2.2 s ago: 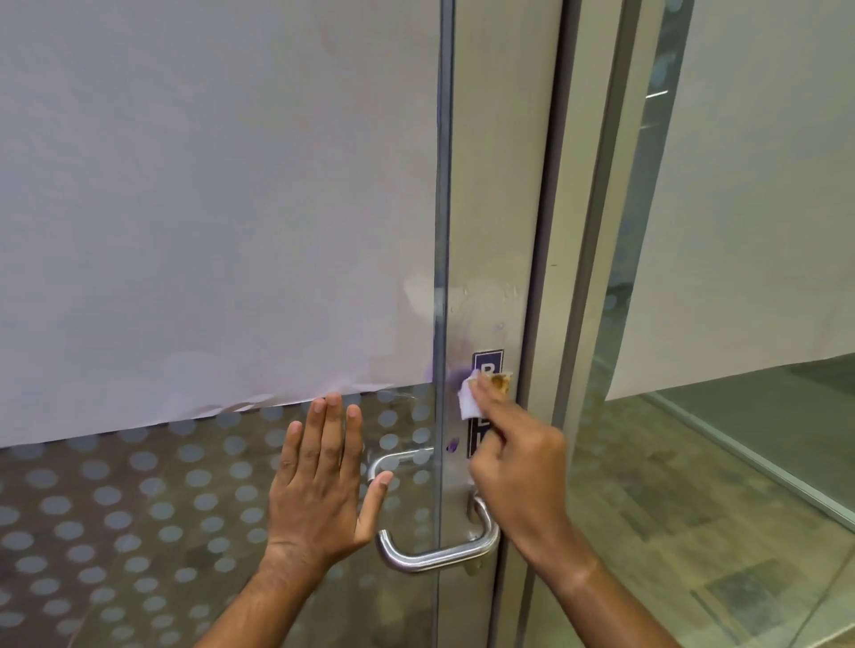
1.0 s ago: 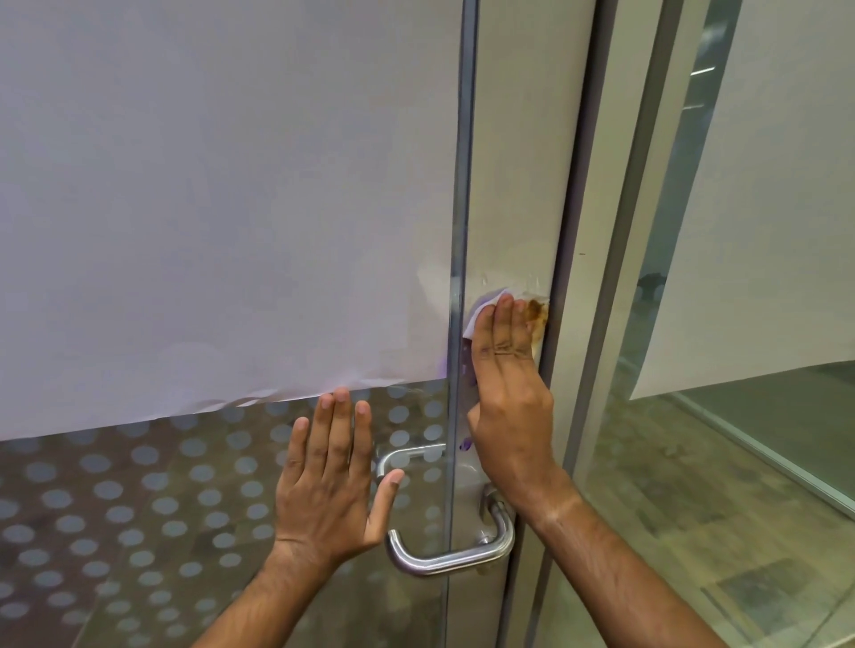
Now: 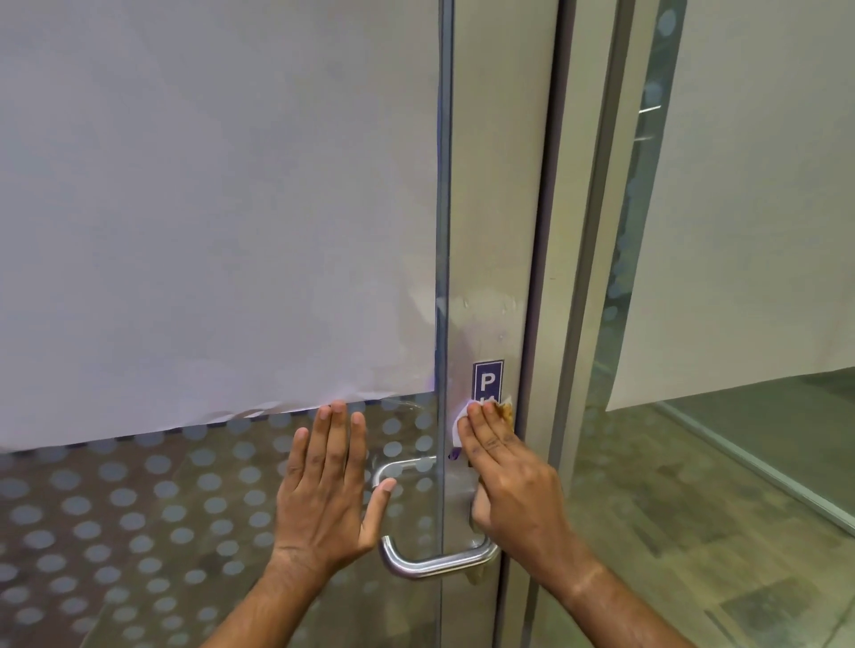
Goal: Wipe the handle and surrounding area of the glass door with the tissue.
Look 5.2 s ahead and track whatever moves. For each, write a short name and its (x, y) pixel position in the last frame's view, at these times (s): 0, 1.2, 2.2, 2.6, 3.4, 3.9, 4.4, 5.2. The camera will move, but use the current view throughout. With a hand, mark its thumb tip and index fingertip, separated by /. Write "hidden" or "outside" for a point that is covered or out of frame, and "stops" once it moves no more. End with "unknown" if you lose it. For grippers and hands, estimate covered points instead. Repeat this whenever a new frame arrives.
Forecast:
stained white tissue: (478, 417) (493, 360) (493, 315) (480, 311) (461, 328) (453, 343) (453, 358) (467, 330)
right hand: (495, 483)/(466, 417) (510, 343)/(507, 325) (498, 346)/(495, 309) (489, 334)/(479, 317) (473, 348)/(467, 329) (480, 380)/(462, 342) (482, 407)/(458, 356) (467, 384)/(473, 331)

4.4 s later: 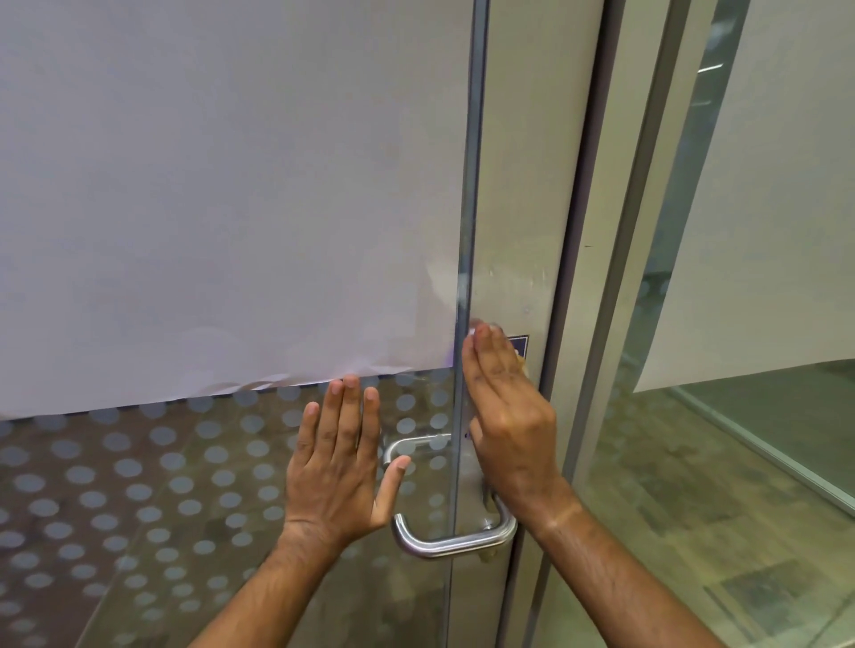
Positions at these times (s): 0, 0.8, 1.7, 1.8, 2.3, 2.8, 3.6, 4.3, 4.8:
stained white tissue: (474, 333) (490, 303) (485, 349) (506, 350) (488, 363) (483, 387) (486, 399) (505, 384) (485, 417)
right hand: (504, 386)/(480, 331) (488, 361)/(498, 304) (445, 419)/(491, 349) (458, 413)/(510, 349) (446, 427)/(492, 361) (455, 454)/(486, 385) (527, 417)/(494, 390) (498, 423)/(486, 377) (519, 427)/(496, 410)

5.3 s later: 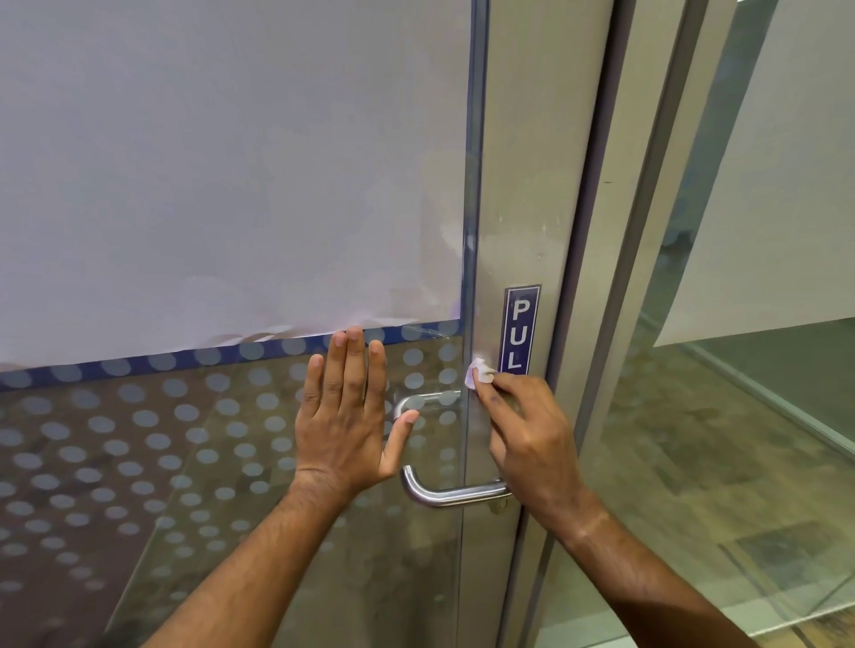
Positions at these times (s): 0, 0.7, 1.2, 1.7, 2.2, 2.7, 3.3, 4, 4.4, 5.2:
stained white tissue: (478, 374) (484, 385) (483, 373) (491, 372) (492, 382) (497, 385) (501, 381) (501, 359) (495, 360) (479, 399)
right hand: (500, 398)/(484, 368) (486, 409)/(492, 370) (504, 412)/(489, 374) (445, 446)/(477, 371) (427, 454)/(477, 378) (432, 455)/(482, 383) (442, 446)/(487, 377) (470, 416)/(491, 360) (517, 392)/(501, 362) (483, 397)/(487, 373)

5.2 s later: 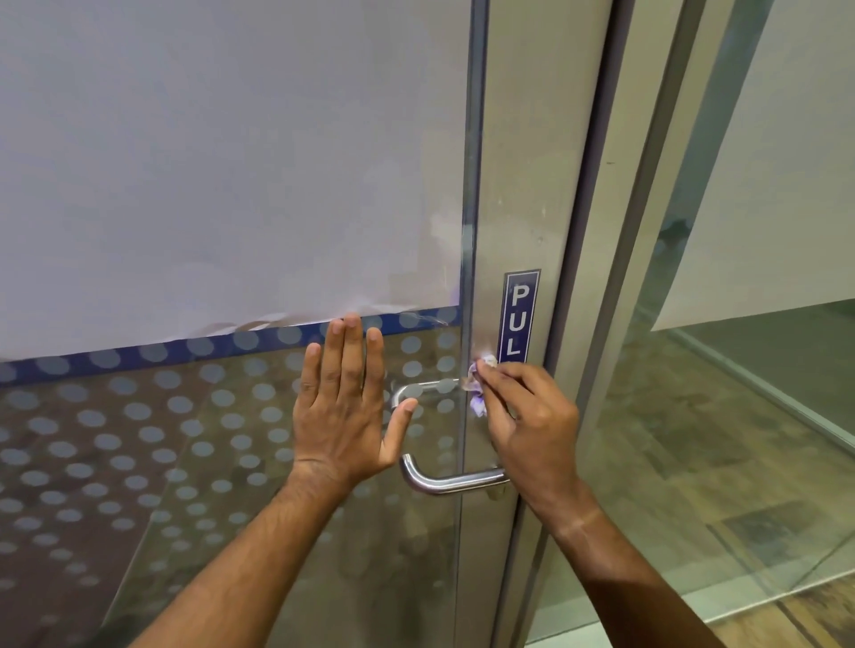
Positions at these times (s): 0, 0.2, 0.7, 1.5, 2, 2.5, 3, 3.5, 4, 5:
stained white tissue: (478, 385) (479, 405) (477, 412) (473, 407) (474, 398) (475, 387) (473, 399) (471, 422) (506, 318) (495, 275)
right hand: (482, 383)/(487, 359) (485, 401)/(484, 384) (481, 412)/(481, 393) (478, 401)/(483, 385) (479, 387)/(484, 377) (480, 373)/(486, 360) (477, 389)/(486, 374) (477, 405)/(482, 392) (527, 316)/(526, 286) (526, 313)/(501, 269)

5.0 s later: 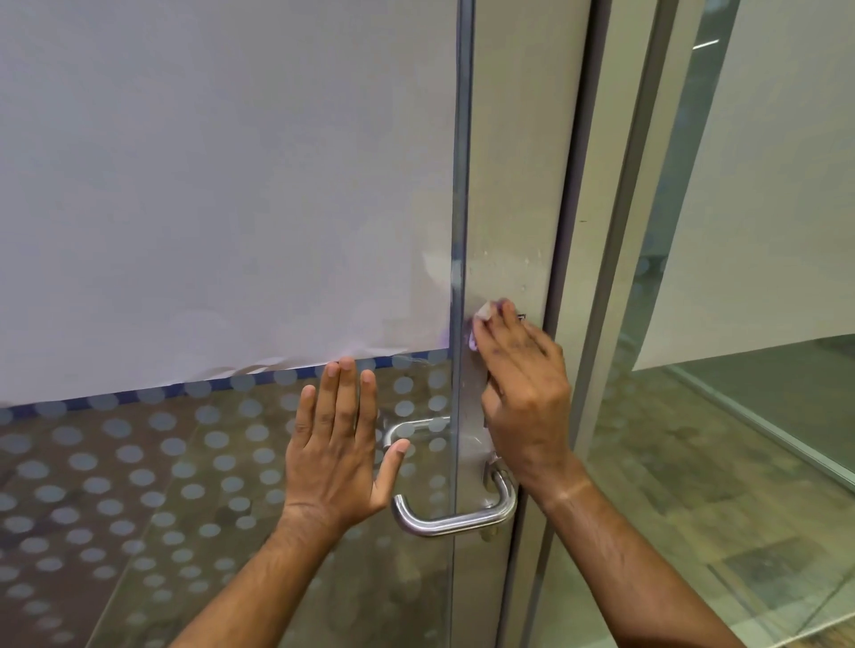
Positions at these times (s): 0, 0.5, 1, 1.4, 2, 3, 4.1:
stained white tissue: (482, 321) (486, 324) (478, 346) (487, 313) (496, 311) (479, 396) (462, 450)
right hand: (511, 356)/(487, 315) (514, 364)/(490, 326) (513, 388)/(491, 330) (512, 330)/(505, 298) (511, 341)/(500, 314) (491, 409)/(491, 387) (471, 453)/(472, 431)

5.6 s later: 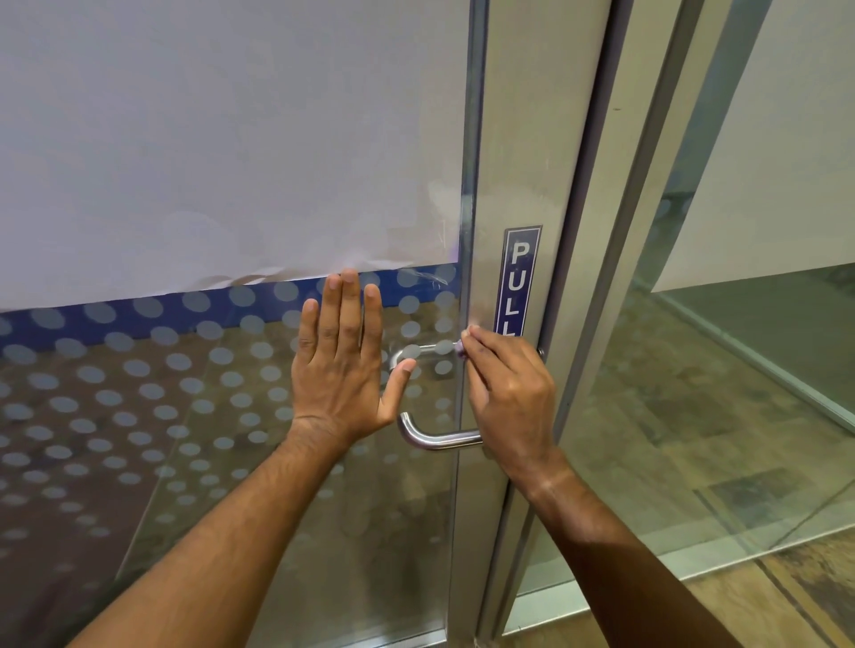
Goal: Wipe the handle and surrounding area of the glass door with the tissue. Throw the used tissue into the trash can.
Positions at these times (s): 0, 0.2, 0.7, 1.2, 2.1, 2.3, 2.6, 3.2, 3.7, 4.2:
stained white tissue: (464, 343) (465, 353) (465, 358) (460, 350) (463, 360) (499, 357) (493, 328) (475, 377) (441, 383) (184, 479)
left hand: (407, 348)/(364, 275) (407, 348)/(362, 274) (407, 349)/(362, 275) (407, 347)/(360, 275) (405, 347)/(359, 273) (405, 346)/(358, 274) (405, 346)/(362, 274) (406, 347)/(358, 274) (379, 389)/(330, 310) (122, 579)/(10, 506)
right hand: (468, 358)/(472, 336) (467, 372)/(473, 347) (467, 376)/(472, 351) (462, 368)/(467, 342) (466, 378)/(466, 354) (510, 365)/(507, 345) (505, 335)/(502, 310) (478, 374)/(479, 355) (462, 391)/(445, 364) (188, 503)/(180, 469)

